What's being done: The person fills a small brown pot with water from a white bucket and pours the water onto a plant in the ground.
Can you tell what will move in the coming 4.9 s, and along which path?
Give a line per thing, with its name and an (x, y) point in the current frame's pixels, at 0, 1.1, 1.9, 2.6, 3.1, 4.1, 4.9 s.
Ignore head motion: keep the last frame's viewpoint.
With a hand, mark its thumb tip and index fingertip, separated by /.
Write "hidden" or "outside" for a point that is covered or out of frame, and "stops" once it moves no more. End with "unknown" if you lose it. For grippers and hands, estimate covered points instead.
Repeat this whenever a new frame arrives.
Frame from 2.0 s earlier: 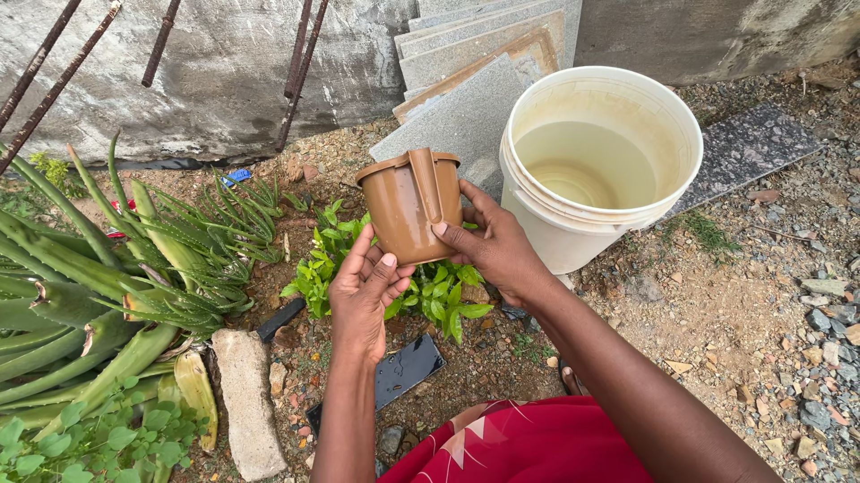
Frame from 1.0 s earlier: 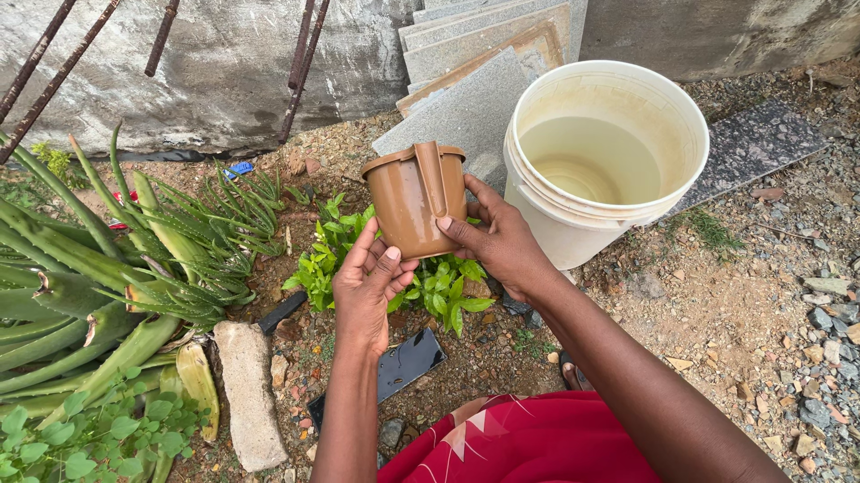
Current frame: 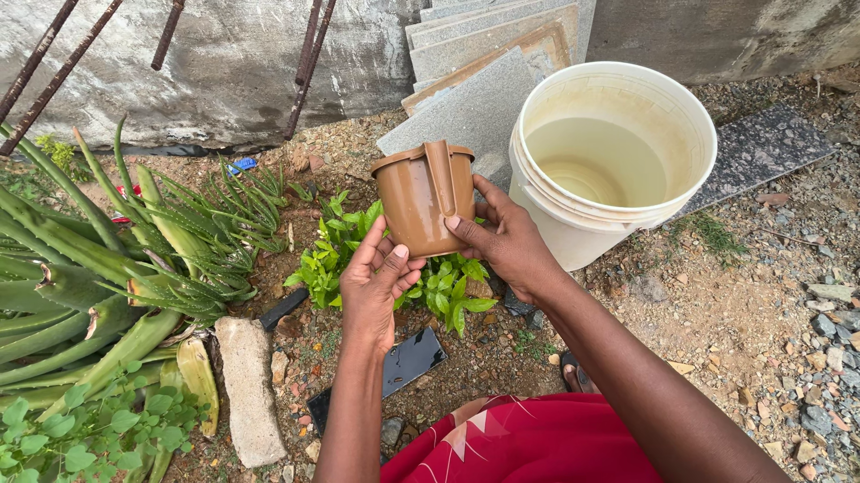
small brown plastic pot with handle: (426, 199) (427, 199) (427, 199) (427, 199) (429, 198) (508, 196) (629, 171)
left hand: (405, 249)/(383, 218) (405, 248)/(385, 218) (407, 249)/(387, 218) (405, 248)/(385, 219) (411, 251)/(383, 212) (492, 267)/(471, 221) (534, 389)/(552, 371)
right hand: (452, 222)/(477, 178) (452, 221)/(473, 177) (452, 221)/(473, 177) (452, 220)/(476, 178) (458, 230)/(476, 166) (560, 180)/(554, 169) (656, 157)/(667, 162)

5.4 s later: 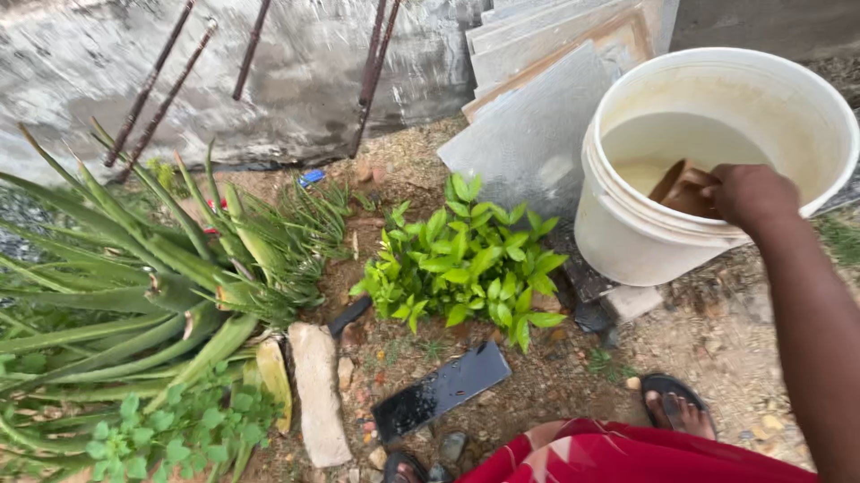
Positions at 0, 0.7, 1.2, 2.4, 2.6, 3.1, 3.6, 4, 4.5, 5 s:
small brown plastic pot with handle: (687, 190) (670, 170) (679, 119) (527, 259) (530, 269) (544, 255) (539, 247) (542, 251) (542, 254) (537, 256)
left hand: (548, 473)/(586, 472) (443, 362)/(480, 374) (478, 287)/(484, 281) (520, 307)/(489, 273) (476, 311)/(460, 289) (409, 303)/(410, 291) (447, 312)/(454, 303) (443, 305)/(450, 295) stops
right hand: (708, 191)/(712, 185) (711, 166)/(717, 176) (769, 131)/(763, 122) (557, 275)/(582, 270) (555, 275)/(583, 270) (560, 257)/(594, 261) (553, 251)/(594, 249) (557, 253)/(595, 251) (551, 255)/(590, 249) (549, 256)/(584, 250)

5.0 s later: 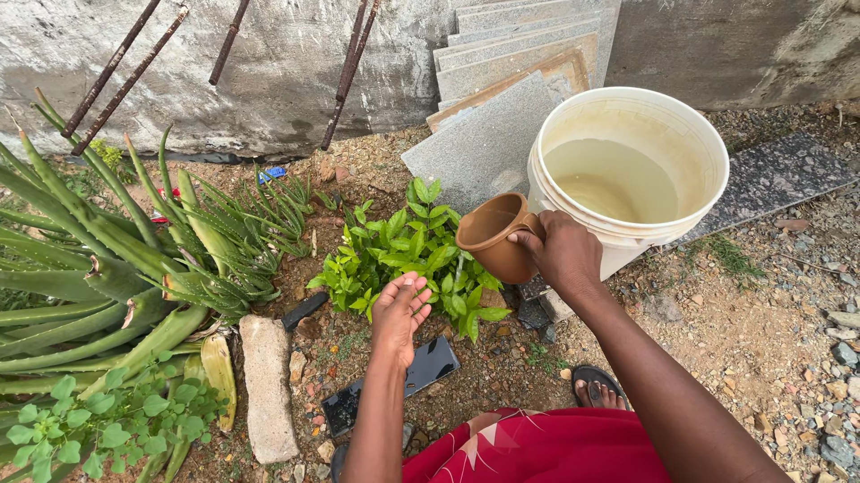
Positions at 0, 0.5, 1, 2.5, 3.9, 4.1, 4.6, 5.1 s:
left hand: (409, 283)/(417, 275) (446, 264)/(445, 251) (471, 276)/(458, 238) (464, 286)/(450, 240) stops
right hand: (510, 237)/(540, 235) (508, 238)/(536, 238) (508, 235)/(537, 233) (496, 235)/(525, 229) stops

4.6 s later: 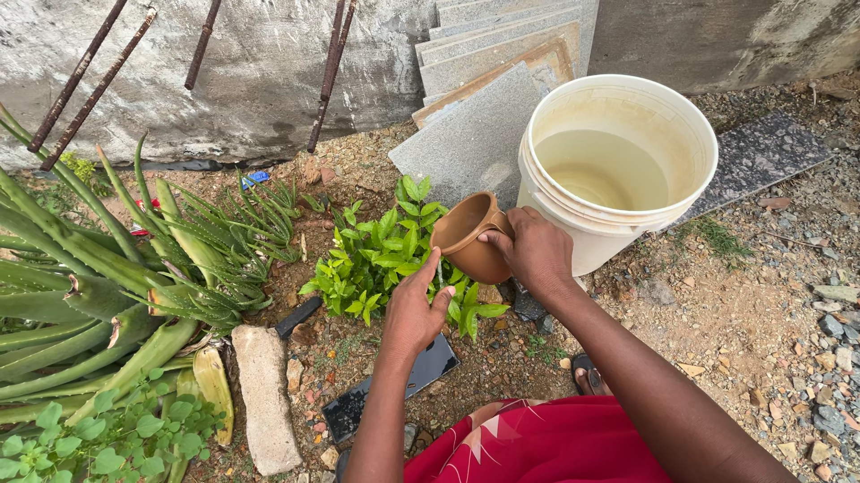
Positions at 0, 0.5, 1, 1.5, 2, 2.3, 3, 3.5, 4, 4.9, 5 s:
small brown plastic pot with handle: (473, 237) (472, 239) (472, 240) (472, 239) (476, 243) (486, 250) (510, 233) (474, 203) (454, 215) (410, 219) (402, 218)
left hand: (452, 290)/(435, 246) (451, 290)/(433, 247) (451, 292)/(432, 247) (450, 293)/(431, 249) (449, 294)/(434, 252) (442, 297)/(428, 257) (410, 311)/(393, 276) (432, 318)/(414, 281) (470, 292)/(430, 253) (447, 277)/(411, 248) (444, 276)/(409, 248)
right hand: (479, 237)/(508, 226) (479, 238)/(510, 232) (477, 239)/(510, 232) (478, 239)/(511, 234) (484, 240)/(513, 234) (498, 247)/(528, 242) (522, 217)/(548, 219) (481, 182)/(512, 180) (462, 193)/(490, 188) (412, 199)/(438, 193) (406, 198)/(431, 193)

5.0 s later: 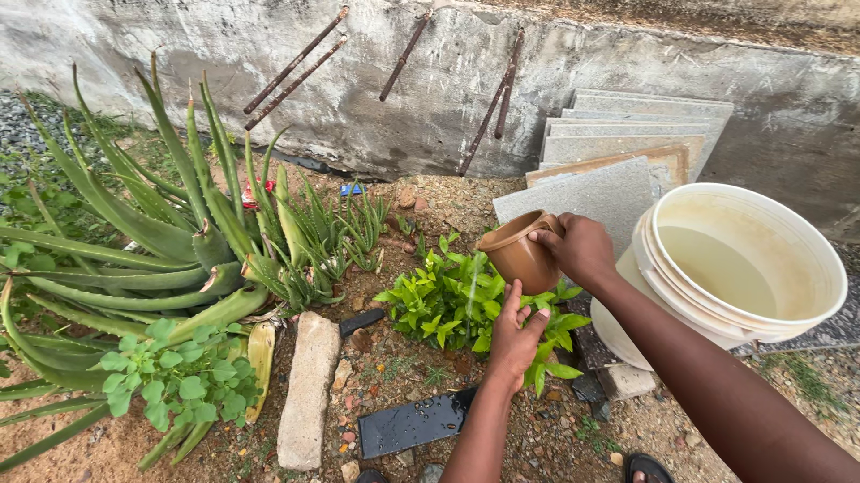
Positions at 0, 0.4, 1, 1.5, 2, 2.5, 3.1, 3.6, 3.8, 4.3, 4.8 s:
small brown plastic pot with handle: (521, 251) (505, 231) (486, 201) (481, 202) (479, 208) (502, 208) (534, 218) (560, 224) (568, 227) (581, 230) (588, 229)
left hand: (547, 313)/(515, 280) (534, 310)/(508, 283) (543, 321)/(528, 302) (540, 321)/(527, 302) (540, 321)/(525, 302) (542, 323)/(527, 304) (546, 327)/(532, 310) (542, 331)/(528, 312) stops
right hand: (533, 234)/(553, 237) (511, 212)/(534, 214) (486, 182)/(514, 188) (479, 183)/(505, 190) (478, 188)/(505, 188) (501, 188)/(525, 190) (535, 200)/(561, 201) (559, 206)/(584, 208) (568, 209)/(593, 209) (581, 210)/(610, 211) (589, 211)/(618, 212)

